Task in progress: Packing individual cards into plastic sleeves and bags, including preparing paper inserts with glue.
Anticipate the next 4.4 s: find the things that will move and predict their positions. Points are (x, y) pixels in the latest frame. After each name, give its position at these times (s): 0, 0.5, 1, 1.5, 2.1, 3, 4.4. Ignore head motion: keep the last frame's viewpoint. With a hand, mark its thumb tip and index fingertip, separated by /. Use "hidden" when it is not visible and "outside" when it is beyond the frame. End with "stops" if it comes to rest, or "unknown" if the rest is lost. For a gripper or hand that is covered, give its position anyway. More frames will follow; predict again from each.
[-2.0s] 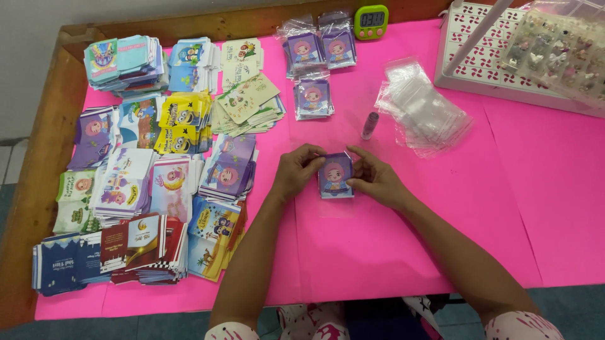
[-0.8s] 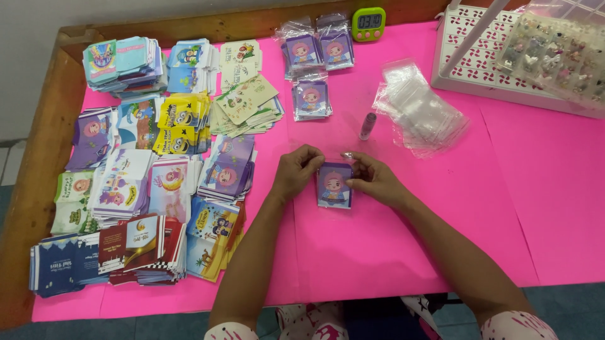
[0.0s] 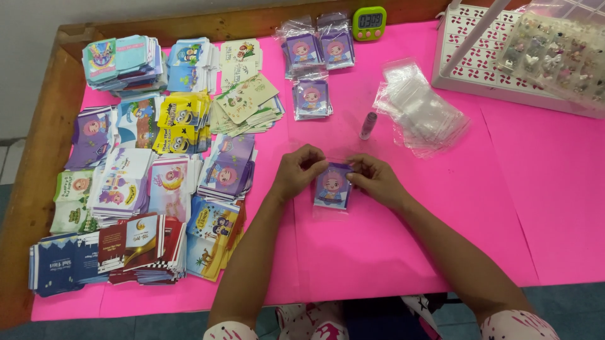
purple cartoon card in clear plastic sleeve: (333, 186) (336, 183) (336, 183) (338, 182) (337, 181) (339, 180) (329, 134)
left hand: (328, 162)/(325, 161) (324, 159)/(321, 163) (326, 161)/(329, 156) (330, 166)/(330, 158) (328, 163)/(328, 157) (330, 169)/(330, 161) (311, 143)/(297, 113)
right hand: (348, 177)/(345, 161) (347, 182)/(346, 149) (348, 181)/(347, 149) (349, 180)/(348, 149) (347, 185)/(348, 147) (347, 182)/(349, 147) (350, 170)/(347, 155)

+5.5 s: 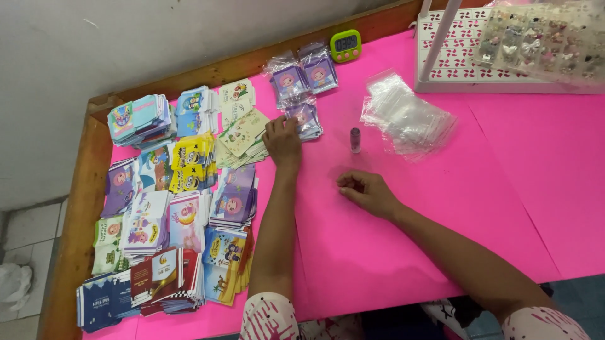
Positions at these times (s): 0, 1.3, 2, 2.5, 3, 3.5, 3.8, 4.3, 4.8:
purple paper envelope blank with white back: (234, 195) (234, 195) (230, 198) (232, 195) (290, 174) (324, 164) (329, 173) (329, 172) (328, 168)
left hand: (294, 123)/(295, 123) (252, 162)/(257, 165) (245, 173)/(250, 173) (252, 168)/(257, 169) (314, 159)/(318, 146) (301, 153)/(285, 139) (309, 157)/(294, 135) (314, 158)/(313, 142) (333, 171)/(322, 142)
right hand: (343, 191)/(339, 185) (361, 164)/(372, 143) (348, 155)/(362, 127) (348, 153)/(359, 128) (349, 153)/(353, 137) (349, 150)/(353, 134) (352, 150)/(358, 132) (356, 151)/(361, 139) (358, 152)/(365, 137)

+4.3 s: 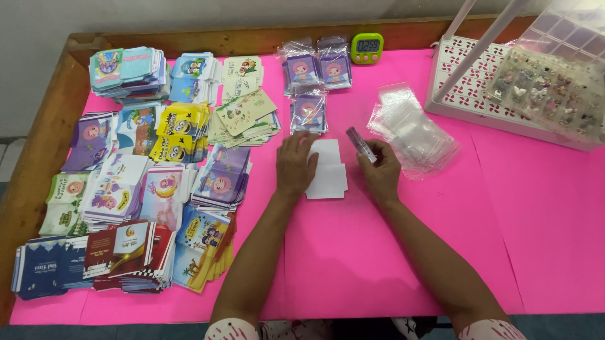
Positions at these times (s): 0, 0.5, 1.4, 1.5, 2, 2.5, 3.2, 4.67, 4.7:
purple glue stick: (361, 145) (359, 153) (344, 150) (345, 151) (346, 153) (347, 160) (350, 170) (323, 185) (324, 184)
left hand: (314, 152)/(316, 135) (330, 169)/(325, 138) (333, 176)/(330, 141) (332, 176)/(329, 141) (333, 175)/(330, 144) (332, 175)/(330, 147) (334, 175)/(330, 151) (315, 151)/(320, 144) (312, 147)/(317, 144)
right hand: (359, 154)/(366, 143) (359, 155)/(369, 141) (343, 157)/(349, 137) (345, 158)/(349, 137) (345, 160)/(349, 141) (346, 168)/(351, 148) (349, 176)/(356, 158) (320, 191)/(324, 173) (320, 191)/(323, 173)

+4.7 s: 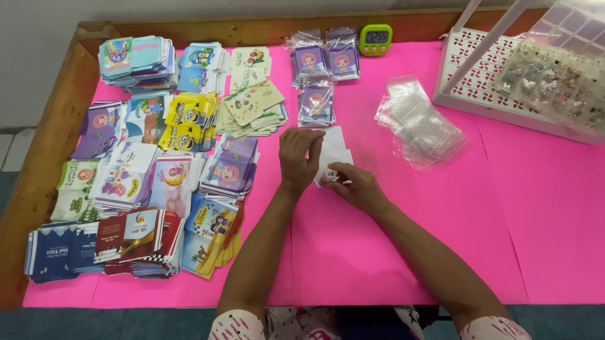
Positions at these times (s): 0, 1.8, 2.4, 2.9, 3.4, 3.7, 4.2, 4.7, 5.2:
purple glue stick: (330, 175) (326, 169) (326, 172) (322, 175) (316, 173) (325, 172) (342, 171) (353, 168) (363, 164)
left hand: (320, 137)/(325, 134) (253, 57)/(272, 50) unknown
right hand: (326, 181)/(329, 163) (325, 178)/(329, 159) (324, 178)/(329, 158) (319, 180)/(321, 161) (316, 181)/(313, 163) (328, 181)/(327, 161) (345, 179)/(345, 160) (351, 178)/(352, 157) (363, 171)/(363, 156)

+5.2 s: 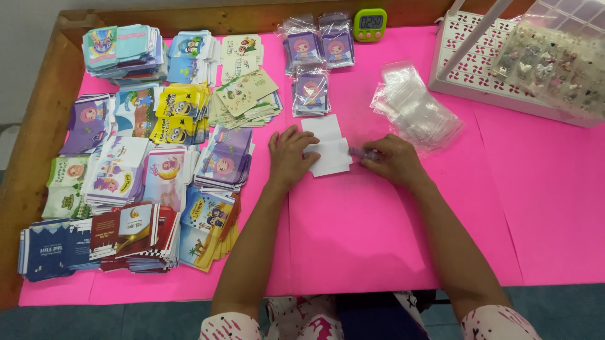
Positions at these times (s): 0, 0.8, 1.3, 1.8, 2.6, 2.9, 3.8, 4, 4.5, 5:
purple glue stick: (364, 154) (374, 132) stops
left hand: (316, 155)/(317, 142) (316, 155)/(317, 142) (316, 154)/(317, 142) (325, 159)/(328, 152) (325, 159)/(327, 153) (325, 160)/(329, 153) (320, 159)/(338, 158) (321, 157)/(340, 152) (330, 162)/(345, 152) (332, 161)/(344, 149)
right hand: (364, 161)/(364, 146) (378, 138)/(397, 106) (373, 142)/(399, 106) (371, 146)/(394, 108) (356, 166)/(355, 159) (352, 165)/(352, 155) (348, 164)/(349, 157) (347, 165)/(348, 160) (349, 165)/(349, 165) (350, 167)/(350, 167)

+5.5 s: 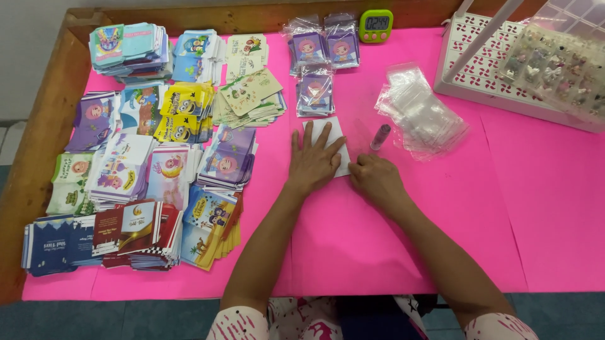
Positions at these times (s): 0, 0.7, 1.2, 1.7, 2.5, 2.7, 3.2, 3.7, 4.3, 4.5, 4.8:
left hand: (339, 155)/(344, 139) (340, 176)/(336, 166) (337, 168)/(334, 166) (339, 166)/(340, 149) (318, 172)/(315, 133) (322, 168)/(312, 134) (316, 140)/(302, 124) (310, 148)/(307, 141) (323, 149)/(316, 150) (331, 152)/(326, 132) (308, 144)/(313, 123)
right hand: (354, 171)/(357, 174) (351, 171)/(358, 171) (350, 164)/(355, 165) (345, 166)/(346, 165) (345, 178)/(340, 171) (345, 180)/(335, 170) stops

